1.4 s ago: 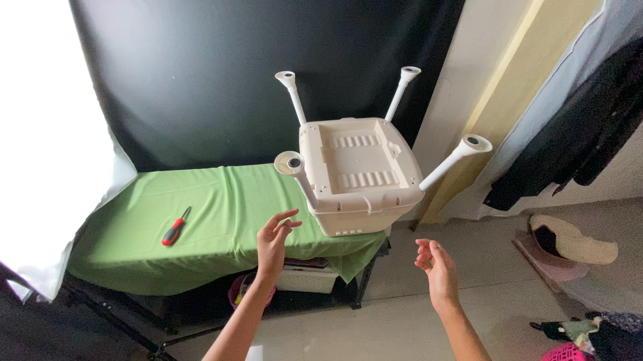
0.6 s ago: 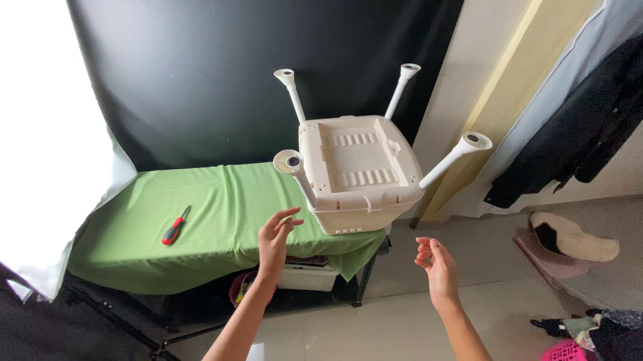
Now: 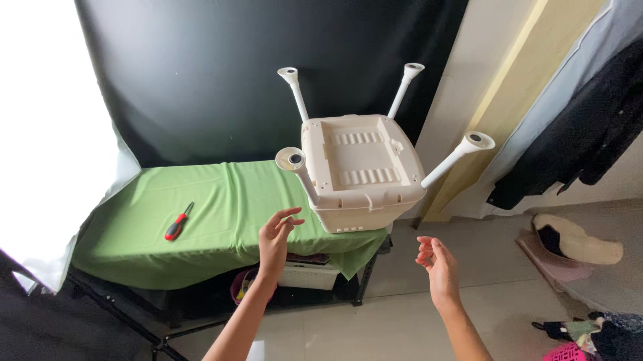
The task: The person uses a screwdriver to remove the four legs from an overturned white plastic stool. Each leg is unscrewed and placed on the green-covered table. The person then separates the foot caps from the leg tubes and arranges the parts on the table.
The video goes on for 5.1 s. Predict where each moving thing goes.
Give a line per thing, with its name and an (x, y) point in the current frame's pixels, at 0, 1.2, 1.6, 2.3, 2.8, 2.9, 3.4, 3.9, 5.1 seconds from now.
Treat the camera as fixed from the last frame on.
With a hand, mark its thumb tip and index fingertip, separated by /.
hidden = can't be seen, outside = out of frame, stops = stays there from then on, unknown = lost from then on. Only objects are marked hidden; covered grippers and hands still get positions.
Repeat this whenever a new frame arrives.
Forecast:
red and black screwdriver: (181, 220) (181, 220) (181, 220) (181, 220) (189, 223) (191, 222) (224, 204) (263, 207) (295, 228)
left hand: (291, 218)/(298, 212) (286, 224)/(293, 217) (270, 229)/(276, 222) (202, 208)/(207, 198) (195, 237)/(187, 221) (195, 237)/(188, 220) (231, 212)/(229, 204) (269, 211)/(273, 196) (301, 239)/(303, 228)
right hand: (436, 240)/(420, 241) (431, 232)/(415, 232) (400, 224)/(387, 225) (276, 200)/(268, 206) (265, 192)/(260, 195) (268, 193)/(263, 197) (284, 197)/(279, 204) (308, 209)/(308, 208) (305, 200)/(311, 192)

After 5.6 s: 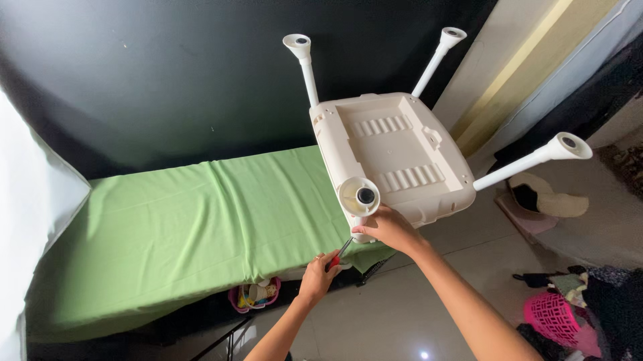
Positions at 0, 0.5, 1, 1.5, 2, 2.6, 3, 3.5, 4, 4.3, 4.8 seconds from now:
red and black screwdriver: (336, 259) (336, 259) (340, 255) (345, 252) (345, 251) (277, 247) (287, 228) stops
white stool leg with foot cap: (358, 217) (358, 217) (358, 217) (358, 217) (358, 217) (358, 217) (357, 211) (363, 210) (364, 207) stops
left hand: (340, 268)/(336, 251) (339, 268)/(336, 251) (340, 267)/(339, 250) (342, 268)/(342, 252) (339, 269)/(340, 251) (280, 255)/(281, 241) (362, 230)/(353, 215) (366, 219)/(358, 211) (367, 215)/(354, 208) (365, 216)/(352, 202) (374, 214)/(353, 200)

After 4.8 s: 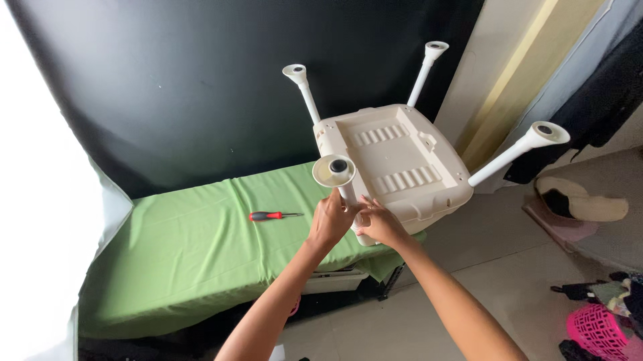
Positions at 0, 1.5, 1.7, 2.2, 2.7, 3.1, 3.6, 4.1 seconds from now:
white stool leg with foot cap: (347, 194) (339, 187) (338, 188) (340, 187) (322, 185) (317, 222) (311, 251) (285, 237)
left hand: (362, 205)/(343, 194) (355, 193)/(340, 193) (354, 195)/(345, 187) (353, 206)/(348, 193) (348, 196)/(330, 190) (348, 219)/(331, 218) (336, 235)/(324, 237) (306, 224)/(297, 230)
right hand: (358, 235)/(357, 220) (358, 231)/(352, 213) (358, 232)/(353, 214) (360, 232)/(349, 211) stops

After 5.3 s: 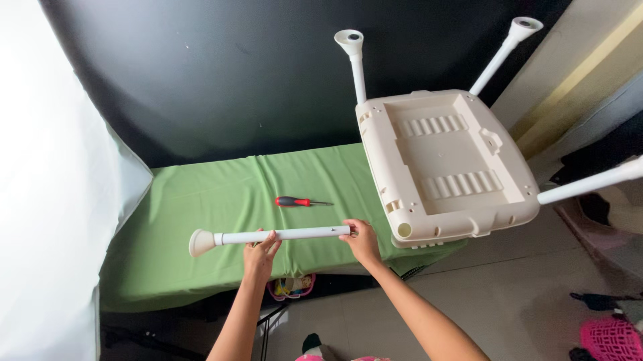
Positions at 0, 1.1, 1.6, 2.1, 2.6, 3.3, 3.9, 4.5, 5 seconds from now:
red and black screwdriver: (302, 202) (302, 202) (302, 202) (303, 206) (346, 206) (557, 291) (539, 251) (525, 225) (528, 225)
white stool leg with foot cap: (273, 236) (266, 232) (258, 227) stops
left hand: (273, 234)/(261, 229) (271, 231)/(250, 242) (296, 228)/(287, 223) (293, 209)/(297, 202) (344, 215)/(342, 210) (541, 299)/(526, 281) (513, 204)/(516, 177) (523, 203)/(512, 184) (525, 205)/(511, 187)
right hand: (340, 236)/(345, 220) (329, 234)/(335, 221) (335, 244)/(339, 230) (353, 265)/(352, 254) (371, 261)/(376, 239) (526, 302)/(520, 295) (516, 259)/(516, 249) (505, 234)/(500, 221) (506, 233)/(501, 220)

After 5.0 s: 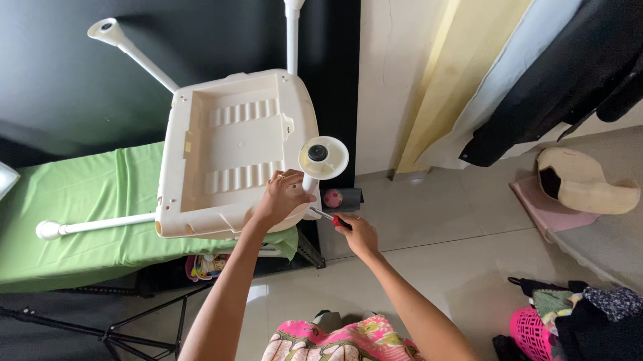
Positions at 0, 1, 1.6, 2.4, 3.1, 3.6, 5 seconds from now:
red and black screwdriver: (337, 221) (337, 221) (338, 219) (345, 192) (340, 183) (339, 192) (342, 182)
white stool leg with foot cap: (311, 180) (311, 180) (314, 180) (315, 175) (322, 143) (354, 134) (387, 158)
left hand: (315, 201)/(308, 182) (319, 202)/(310, 185) (316, 201)/(314, 185) (318, 198)/(314, 180) (327, 180)/(320, 155) (352, 173)/(334, 148) (311, 222)/(314, 172)
right hand: (337, 227)/(335, 214) (339, 226)/(336, 213) (337, 226)/(336, 214) (329, 197)/(336, 197) (322, 186)/(330, 183) (324, 188)/(328, 183) (324, 193)/(325, 181)

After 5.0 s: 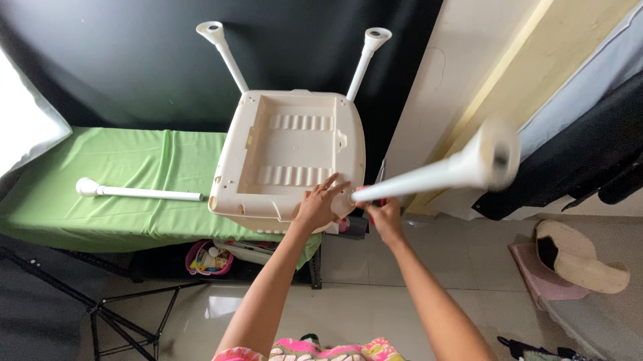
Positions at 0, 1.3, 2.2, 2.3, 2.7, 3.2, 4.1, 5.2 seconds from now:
red and black screwdriver: (382, 193) (275, 177) (197, 169) (196, 166) (201, 155) (207, 141) (249, 139) (250, 135)
white stool leg with foot cap: (427, 178) (167, 148) (190, 181) (191, 181) (194, 180) (195, 167) stops
left hand: (336, 227)/(348, 183) (185, 190)/(191, 198) (208, 185)/(208, 192) (214, 185)/(210, 192) (219, 188)/(195, 184) (199, 135)/(213, 137) (248, 142)/(255, 136) (248, 138)/(255, 132)
right hand: (357, 202)/(359, 191) (262, 178)/(265, 183) (192, 161)/(198, 166) (191, 157)/(197, 161) (195, 148)/(205, 150) (206, 138)/(216, 141) (248, 104)/(260, 101) (242, 98)/(255, 99)

